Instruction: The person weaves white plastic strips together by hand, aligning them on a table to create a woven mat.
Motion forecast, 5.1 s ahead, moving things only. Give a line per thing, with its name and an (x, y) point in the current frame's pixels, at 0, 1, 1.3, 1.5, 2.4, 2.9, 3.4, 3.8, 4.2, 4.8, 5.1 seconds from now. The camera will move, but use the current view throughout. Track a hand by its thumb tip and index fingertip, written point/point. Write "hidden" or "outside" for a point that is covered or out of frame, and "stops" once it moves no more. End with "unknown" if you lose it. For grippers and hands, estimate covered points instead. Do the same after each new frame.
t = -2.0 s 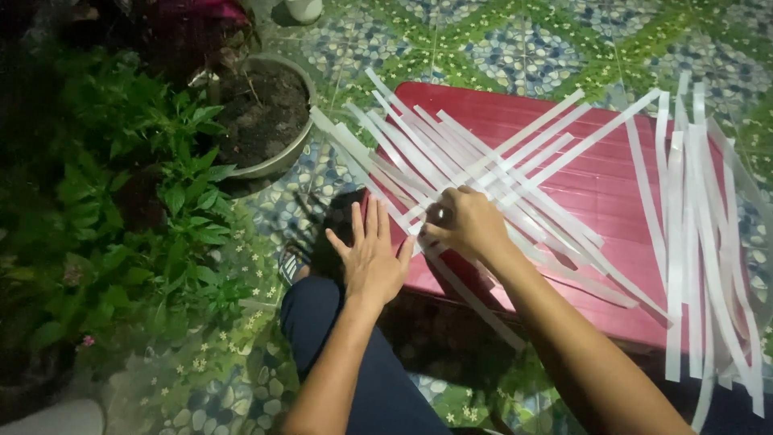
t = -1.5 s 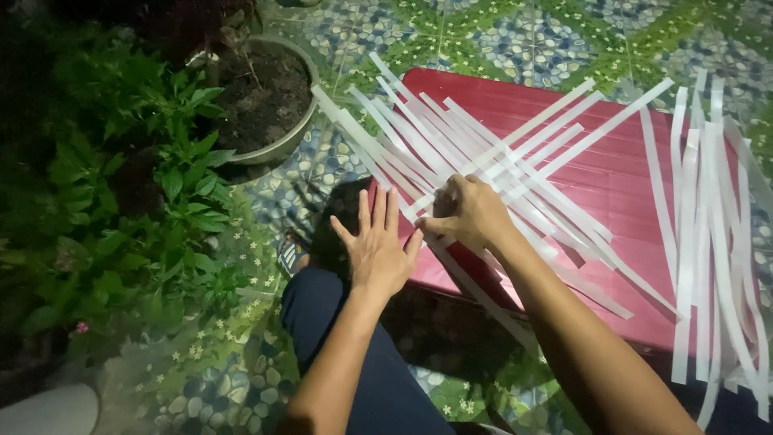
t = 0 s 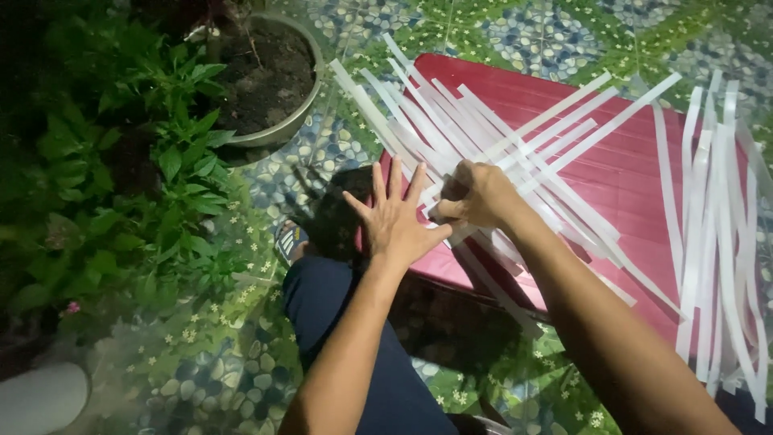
long white plastic strip: hidden hidden hidden hidden hidden hidden (721, 233) (761, 292) outside outside outside
woven mat of white plastic strips: (483, 176) (483, 177) (487, 177) (486, 178) (490, 176) (488, 177) (499, 182) (506, 187) stops
left hand: (460, 226)/(424, 167) (452, 231)/(417, 164) (454, 231)/(414, 164) (457, 233)/(415, 164) (459, 231)/(414, 162) (467, 228)/(416, 161) (463, 209)/(414, 158) (478, 208)/(444, 155) (703, 342)/(724, 274) (718, 383)/(682, 294) (726, 355)/(670, 270)
right hand: (438, 212)/(457, 189) (436, 215)/(459, 185) (443, 233)/(462, 185) (457, 230)/(462, 184) (463, 223)/(468, 182) (494, 167)/(492, 160) (680, 213)/(661, 205) (691, 244)/(661, 221) (728, 260)/(711, 245) (727, 275)/(711, 260) (728, 266)/(701, 251)

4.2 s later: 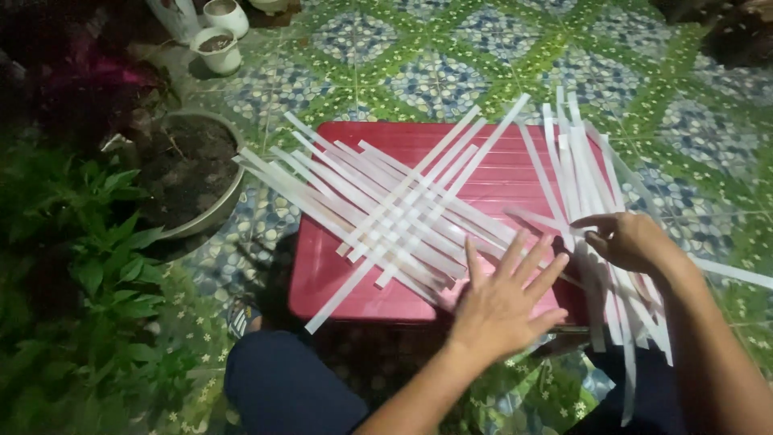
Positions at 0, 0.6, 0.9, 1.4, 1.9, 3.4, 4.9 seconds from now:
long white plastic strip: (652, 250) (671, 257) (629, 255) (625, 243) (600, 252) (585, 262) (542, 260)
woven mat of white plastic strips: (399, 220) (399, 220) (399, 220) (399, 220) (399, 220) (388, 230) (382, 233)
left hand: (563, 311)/(559, 252) (596, 341)/(555, 274) (594, 316)/(538, 258) (577, 319)/(528, 265) (579, 337)/(528, 283) (504, 293)/(477, 259) (491, 298)/(475, 266)
right hand: (589, 236)/(576, 227) (591, 249)/(578, 239) (582, 242)/(563, 235) (578, 235)/(563, 229) (557, 242)/(542, 241) (509, 244)/(501, 226) (474, 251)/(476, 234)

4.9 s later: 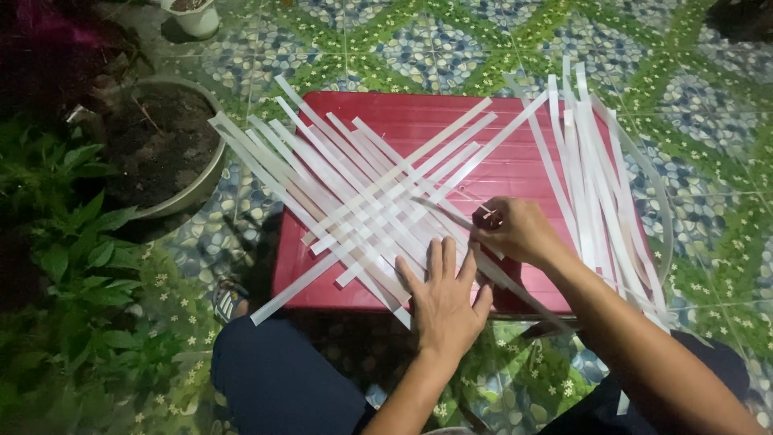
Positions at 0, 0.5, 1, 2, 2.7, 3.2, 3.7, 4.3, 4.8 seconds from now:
long white plastic strip: (543, 248) (610, 230) (643, 236) (607, 200) (580, 224) stops
left hand: (489, 289)/(472, 255) (493, 285)/(476, 243) (493, 285)/(475, 241) (477, 285)/(459, 255) stops
right hand: (471, 238)/(473, 218) (551, 215)/(538, 217) (551, 238)/(530, 236) (498, 225)/(490, 222) (492, 269)/(487, 252) (507, 286)/(505, 270) (511, 285)/(500, 276) (514, 282)/(505, 272) (509, 290)/(502, 275)

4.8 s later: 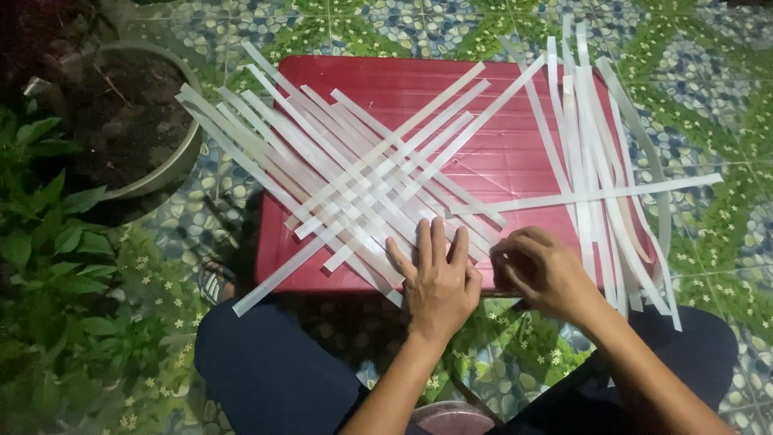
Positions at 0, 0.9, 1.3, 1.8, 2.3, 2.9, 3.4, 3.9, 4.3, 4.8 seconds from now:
long white plastic strip: (585, 197) (594, 211) (519, 113) (517, 118) (518, 116) (518, 115) (528, 134) stops
left hand: (466, 264)/(465, 231) (495, 263)/(494, 266) (491, 268)/(496, 264) (492, 266)/(495, 261) (487, 261)/(491, 259) (484, 250)/(491, 255) (483, 249)/(491, 251) (479, 249)/(489, 245) (483, 250)/(486, 248) (479, 254)/(487, 261)
right hand: (504, 267)/(498, 252) (462, 211)/(456, 201) (453, 204)/(450, 198) (455, 207)/(443, 202) (455, 208)/(442, 203) (453, 207)/(443, 203) (447, 209)/(441, 197) (502, 215)/(494, 203) (526, 299)/(530, 296) (541, 296)/(546, 284)

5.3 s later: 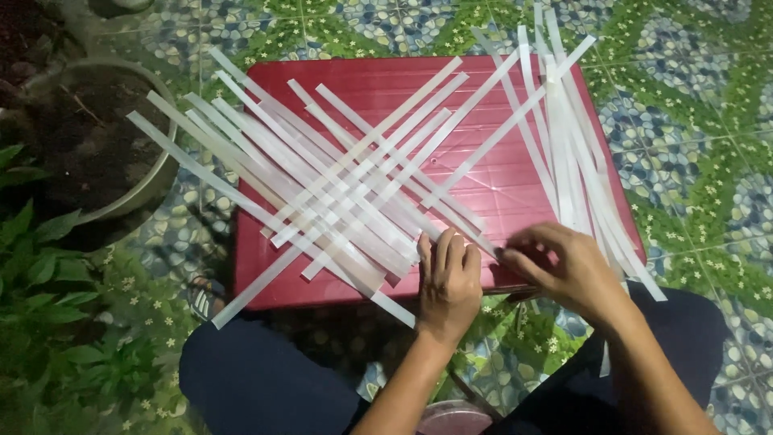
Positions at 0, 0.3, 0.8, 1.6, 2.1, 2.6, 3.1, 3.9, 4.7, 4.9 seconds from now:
long white plastic strip: (508, 124) (510, 124) (503, 120) (503, 120) (503, 120) (503, 120) (503, 120) (494, 114) (504, 127) (505, 123)
woven mat of white plastic strips: (337, 203) (337, 203) (327, 205) (333, 201) (330, 200) (329, 202) (330, 200) (327, 194) stops
left hand: (464, 252)/(469, 254) (465, 255)/(468, 260) (459, 263)/(467, 260) (458, 286)/(443, 244) (463, 288)/(437, 246) (452, 264)/(431, 252) (434, 250)/(432, 223) (421, 251)/(425, 236) (425, 250)/(424, 239) (427, 248)/(423, 239)
right hand: (507, 258)/(506, 246) (441, 213)/(432, 202) (456, 233)/(446, 228) (472, 288)/(480, 272) (471, 270)/(474, 269) (466, 265)/(468, 266) (483, 237)/(479, 242) (427, 192)/(416, 187) (422, 199)/(415, 192) (427, 190)/(421, 185)

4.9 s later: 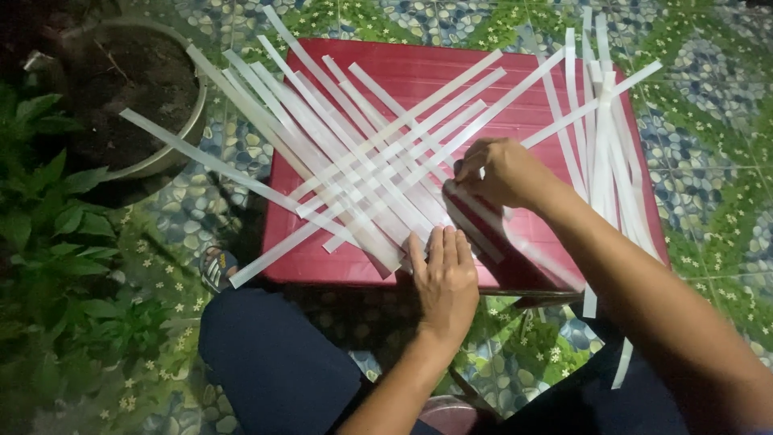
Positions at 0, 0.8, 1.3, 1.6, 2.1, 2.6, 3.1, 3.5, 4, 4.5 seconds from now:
long white plastic strip: (556, 127) (552, 125) (540, 127) (547, 127) (551, 131) (549, 131) (549, 141) stops
right hand: (465, 187)/(459, 181) (458, 194)/(450, 190) (453, 200)/(445, 194) (457, 199)/(450, 194) (458, 198)/(452, 190) (464, 199)/(454, 192) (460, 206)/(437, 171) (457, 205)/(451, 185) (458, 201)/(443, 178) (456, 199)/(440, 184)

